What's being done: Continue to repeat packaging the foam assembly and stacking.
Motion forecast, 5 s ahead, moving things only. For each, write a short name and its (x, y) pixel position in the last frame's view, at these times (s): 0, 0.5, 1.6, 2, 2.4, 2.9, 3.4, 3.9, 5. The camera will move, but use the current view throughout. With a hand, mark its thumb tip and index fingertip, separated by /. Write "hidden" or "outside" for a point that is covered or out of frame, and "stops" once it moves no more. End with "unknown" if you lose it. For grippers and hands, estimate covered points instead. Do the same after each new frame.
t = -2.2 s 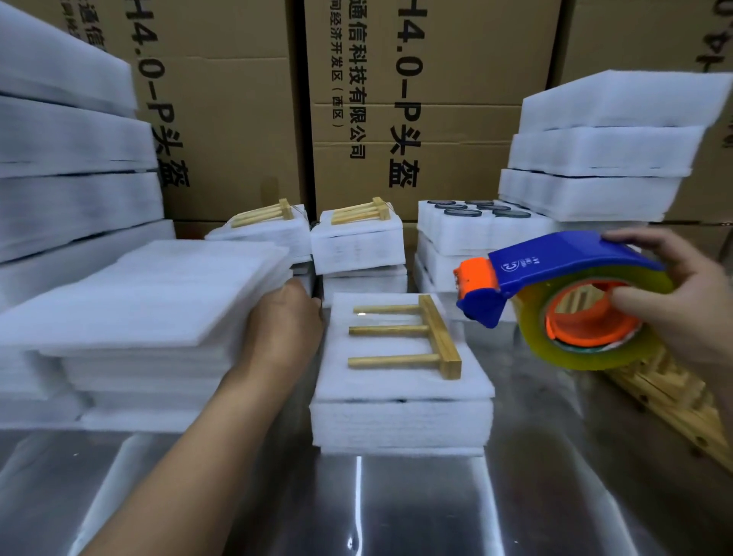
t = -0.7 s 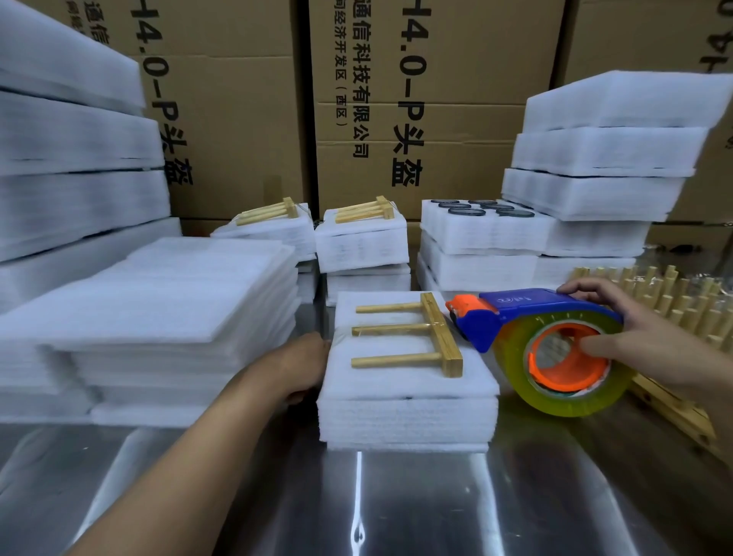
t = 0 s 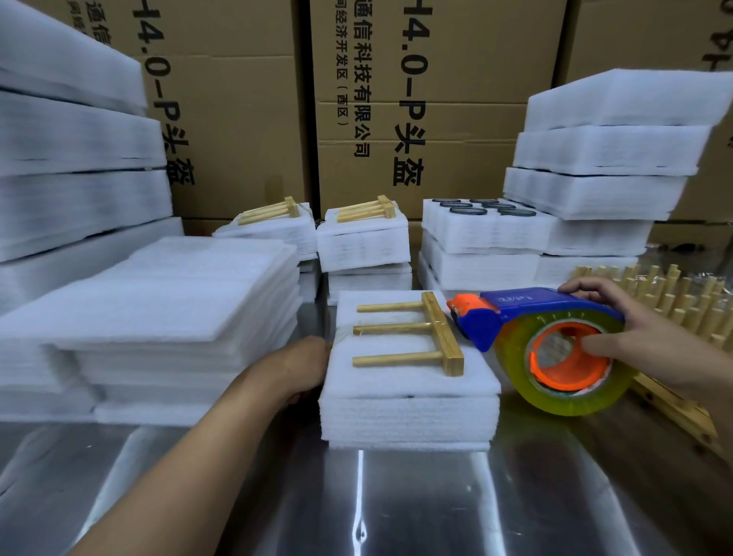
blue and orange tape dispenser: (547, 342) (546, 342) (565, 323) (608, 329) (575, 347) (581, 354) (586, 335) (582, 310) (580, 343)
left hand: (330, 362)/(329, 376) (329, 364)/(325, 377) (438, 314)/(415, 296) (439, 311)/(411, 293) (440, 311)/(415, 294) (439, 310)/(422, 295) (439, 307)/(422, 294) (440, 309)/(423, 296) (442, 311)/(417, 295)
right hand: (568, 345)/(556, 296) (569, 344)/(556, 294) (588, 325)/(573, 273) (636, 335)/(592, 275) (595, 339)/(542, 295) (599, 338)/(541, 306) (604, 325)/(540, 290) (599, 289)/(527, 268) (616, 378)/(580, 316)

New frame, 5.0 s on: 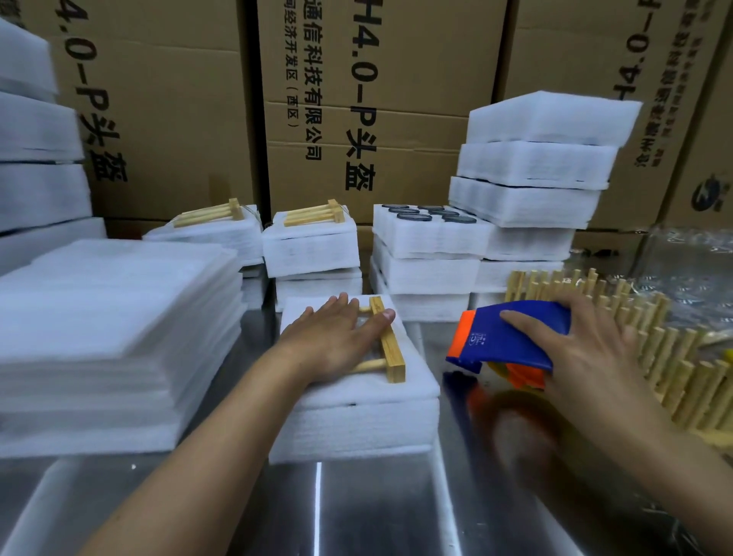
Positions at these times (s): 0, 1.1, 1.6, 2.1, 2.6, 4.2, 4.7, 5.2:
blue and orange tape dispenser: (513, 342) (534, 374) stops
foam package with wooden rack on top: (360, 383) (360, 383) (360, 383) (353, 376) (355, 375) (366, 292) (196, 148) (190, 189)
left hand: (387, 315)/(365, 299) (389, 316)/(363, 297) (374, 290)/(350, 274) (300, 298)/(305, 313) (293, 299)/(310, 306) (270, 270)/(317, 268) (318, 306)/(342, 321) (326, 316)/(345, 328)
right hand: (544, 373)/(512, 316) (430, 335)/(415, 297) (401, 306)/(373, 324) (413, 302)/(384, 311) (412, 305)/(389, 320) (425, 297)/(418, 277) (220, 130)/(257, 130) (245, 203)/(265, 208)

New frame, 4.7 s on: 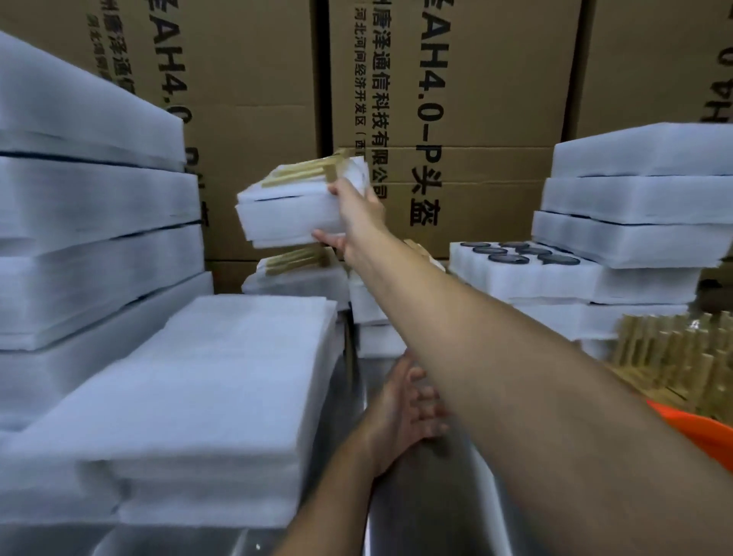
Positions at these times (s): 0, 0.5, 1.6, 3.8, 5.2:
foam package with wooden rack on top: (302, 204) (289, 240) stops
foam tray holding dark lenses: (521, 271) (521, 271) (511, 252) (499, 516) (499, 516)
thin white foam sheet: (206, 373) (206, 373) (206, 373) (436, 314) (502, 455)
left hand: (417, 359)/(442, 375) (426, 370)/(447, 384) (431, 364)/(447, 379) (386, 343)/(411, 359) (415, 330)/(401, 311)
right hand: (326, 186)/(352, 182) (340, 252)/(353, 254) (506, 269)/(516, 236) (535, 360)/(528, 316) (537, 485)/(489, 436)

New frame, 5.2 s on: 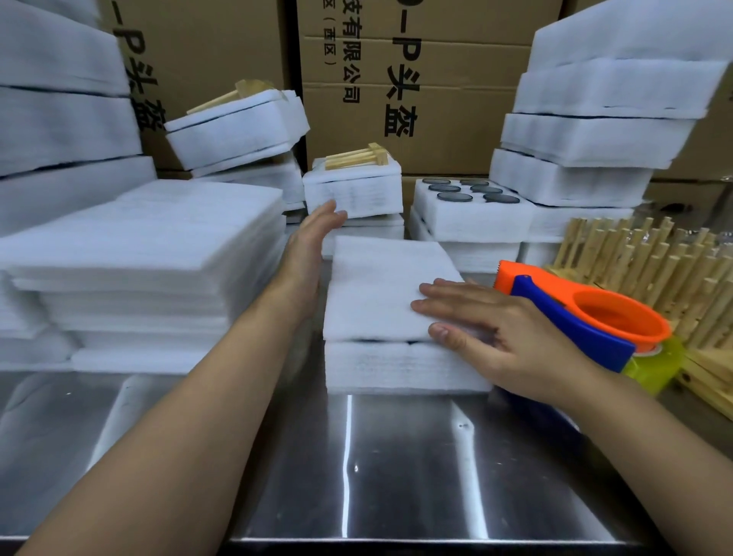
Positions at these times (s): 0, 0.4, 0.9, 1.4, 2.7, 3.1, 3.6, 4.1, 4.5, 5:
thin white foam sheet: (389, 289) (410, 316) stops
wooden three-peg rack: hidden hidden hidden hidden (414, 271) (420, 274) (420, 275) (417, 274) (427, 276) (429, 277)
left hand: (351, 212)/(345, 199) (439, 279)/(444, 263) (438, 290)/(442, 265) (440, 292)/(444, 266) (347, 223)/(352, 241) (379, 240)/(375, 259) (384, 241)/(371, 259) (382, 248)/(361, 262) stops
right hand: (433, 329)/(404, 298) (427, 323)/(406, 302) (610, 205)/(619, 201) (615, 230)/(593, 221) (437, 256)/(423, 238) (447, 260)/(453, 245) (442, 267)/(446, 247) (420, 280)/(419, 279) (441, 282)/(445, 298) (440, 270)/(445, 277)

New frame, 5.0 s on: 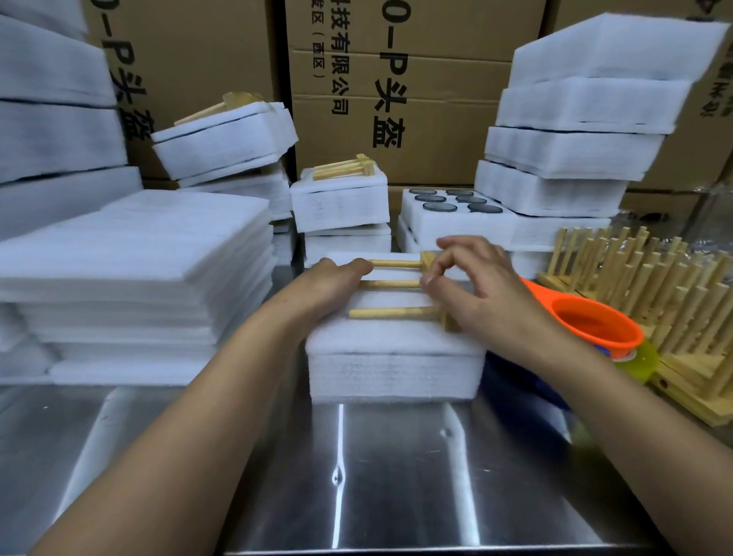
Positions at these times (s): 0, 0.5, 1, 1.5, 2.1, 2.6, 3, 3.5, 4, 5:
blue and orange tape dispenser: (593, 329) (557, 339) (559, 241) (515, 206) (497, 224) (471, 217) (498, 233) (525, 249) (504, 270) (503, 274)
left hand: (367, 254)/(345, 268) (364, 249)/(347, 262) (362, 218)/(328, 200) (349, 162)/(413, 217) (376, 212)/(380, 212) (354, 211)/(358, 209) (329, 213)/(335, 217) (278, 242)/(280, 258) (295, 317)/(296, 332) (289, 280)/(291, 263)
right hand: (422, 279)/(427, 286) (548, 372)/(562, 305) (586, 209)/(571, 214) (589, 190)/(607, 192) (552, 220)/(580, 213) (499, 281)/(520, 156) unknown

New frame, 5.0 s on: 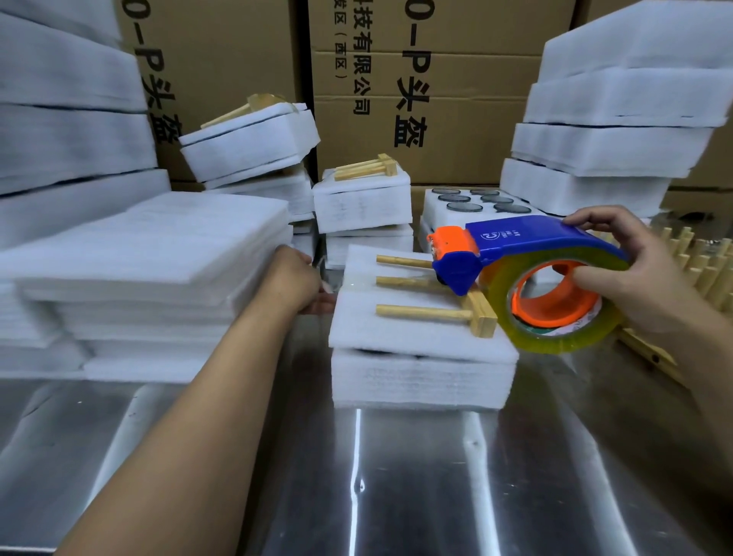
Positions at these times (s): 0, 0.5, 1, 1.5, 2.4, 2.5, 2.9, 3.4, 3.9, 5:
blue and orange tape dispenser: (536, 279) (538, 279) (535, 279) (535, 279) (533, 280) (533, 280) (534, 282) (533, 282) (537, 284) (488, 287)
foam tray holding dark lenses: (421, 379) (421, 379) (421, 379) (421, 379) (421, 379) (421, 379) (421, 379) (419, 379) (423, 374) (374, 384)
thin white foam sheet: (418, 323) (418, 323) (418, 323) (418, 323) (418, 323) (418, 323) (418, 323) (418, 326) (424, 322) (380, 335)
wooden three-peg rack: (447, 298) (447, 298) (447, 298) (447, 298) (447, 298) (447, 298) (447, 298) (446, 300) (450, 294) (416, 311)
left hand: (311, 282)/(314, 264) (337, 268)/(333, 287) (324, 303)/(319, 311) (326, 298)/(331, 305) (334, 315)/(326, 304) (324, 301)/(322, 300) (375, 255)/(377, 284) (372, 262)/(372, 279) (375, 268)/(377, 282) (394, 223)/(396, 247)
right hand: (562, 276)/(569, 224) (563, 277)/(569, 226) (563, 278)/(566, 224) (559, 277)/(565, 224) (552, 278)/(565, 225) (552, 277)/(564, 227) (553, 276)/(566, 227) (554, 277)/(567, 230) (559, 279)/(570, 235) (505, 291)/(529, 236)

